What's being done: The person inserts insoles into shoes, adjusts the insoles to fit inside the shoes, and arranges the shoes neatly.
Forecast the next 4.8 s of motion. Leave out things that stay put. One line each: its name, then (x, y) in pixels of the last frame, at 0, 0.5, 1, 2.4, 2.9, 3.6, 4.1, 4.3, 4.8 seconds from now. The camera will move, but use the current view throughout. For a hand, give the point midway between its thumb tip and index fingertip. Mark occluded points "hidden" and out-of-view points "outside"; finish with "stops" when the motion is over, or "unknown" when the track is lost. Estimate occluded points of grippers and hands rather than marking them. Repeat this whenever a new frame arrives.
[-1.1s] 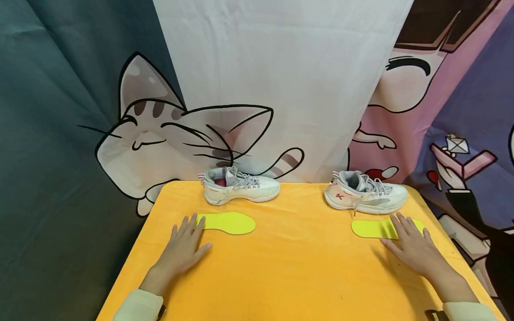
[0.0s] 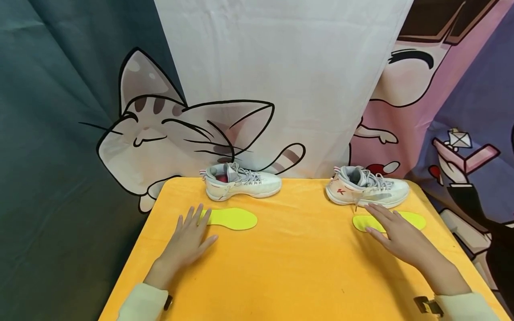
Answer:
white sneaker: (241, 184) (241, 184) (241, 184) (242, 182) (255, 184) (279, 204) (282, 209) stops
right hand: (365, 219) (342, 209) (324, 209) (295, 206) (282, 201) (284, 205) (291, 210) (294, 210) (298, 223)

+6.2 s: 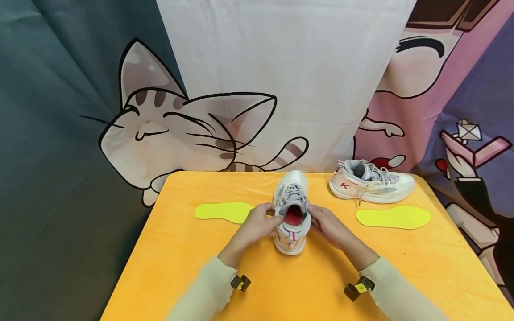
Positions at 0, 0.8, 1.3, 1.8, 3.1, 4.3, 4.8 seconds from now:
left hand: (282, 217) (283, 220) (290, 213) (295, 210) (287, 191) (306, 200) (306, 197)
right hand: (303, 208) (305, 217) (307, 216) (306, 217) (305, 222) stops

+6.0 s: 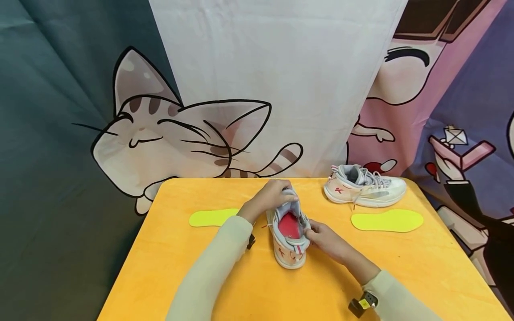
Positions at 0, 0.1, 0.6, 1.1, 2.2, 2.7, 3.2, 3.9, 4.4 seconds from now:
left hand: (294, 199) (292, 199) (283, 197) (283, 194) (279, 209) (277, 211) (279, 211) (282, 214) (262, 209)
right hand: (301, 231) (301, 231) (302, 232) (301, 232) (296, 216) (299, 217) (298, 218) (299, 218) (310, 213)

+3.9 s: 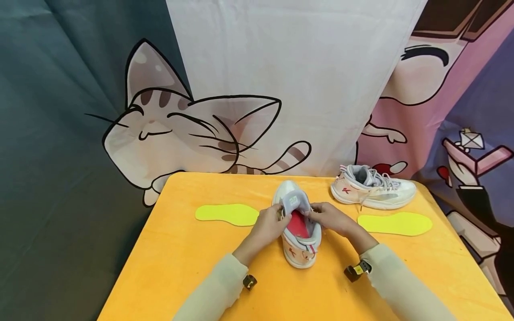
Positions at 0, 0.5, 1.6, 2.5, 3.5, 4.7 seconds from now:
yellow insole: (227, 213) (227, 213) (227, 213) (231, 216) (245, 213) (291, 201)
left hand: (288, 212) (268, 206) (235, 208) (233, 208) (239, 204) (275, 201)
right hand: (305, 216) (316, 212) (340, 224) (341, 222) (334, 209) (301, 221)

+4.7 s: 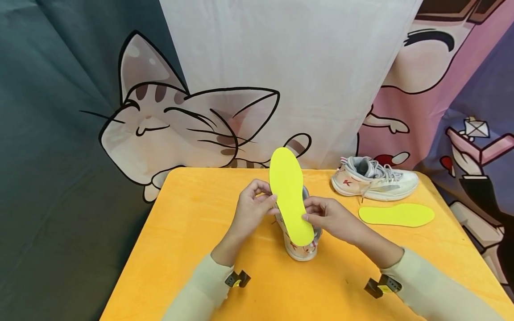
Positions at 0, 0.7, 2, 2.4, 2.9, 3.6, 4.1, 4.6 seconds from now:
yellow insole: (290, 196) (295, 205) (301, 196) (310, 194) (325, 193) (333, 207) (341, 205) (342, 207)
left hand: (274, 196) (274, 171) (282, 190) (279, 186) (282, 175) (296, 195) (290, 198) (287, 195)
right hand: (301, 215) (309, 221) (302, 196) (308, 194) (318, 193) (325, 208) (331, 207) (330, 210)

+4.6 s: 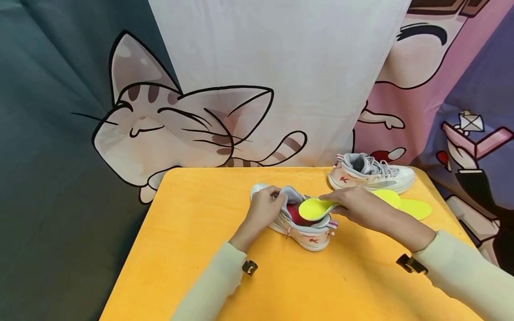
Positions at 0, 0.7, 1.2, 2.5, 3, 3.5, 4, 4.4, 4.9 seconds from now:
yellow insole: (337, 204) (331, 203) (323, 204) (307, 208) (305, 210) (302, 211) (298, 213) stops
left hand: (283, 193) (265, 196) stops
right hand: (326, 207) (315, 209) (306, 211) (310, 212) (326, 217) (326, 218) (320, 218) (307, 222) (307, 226)

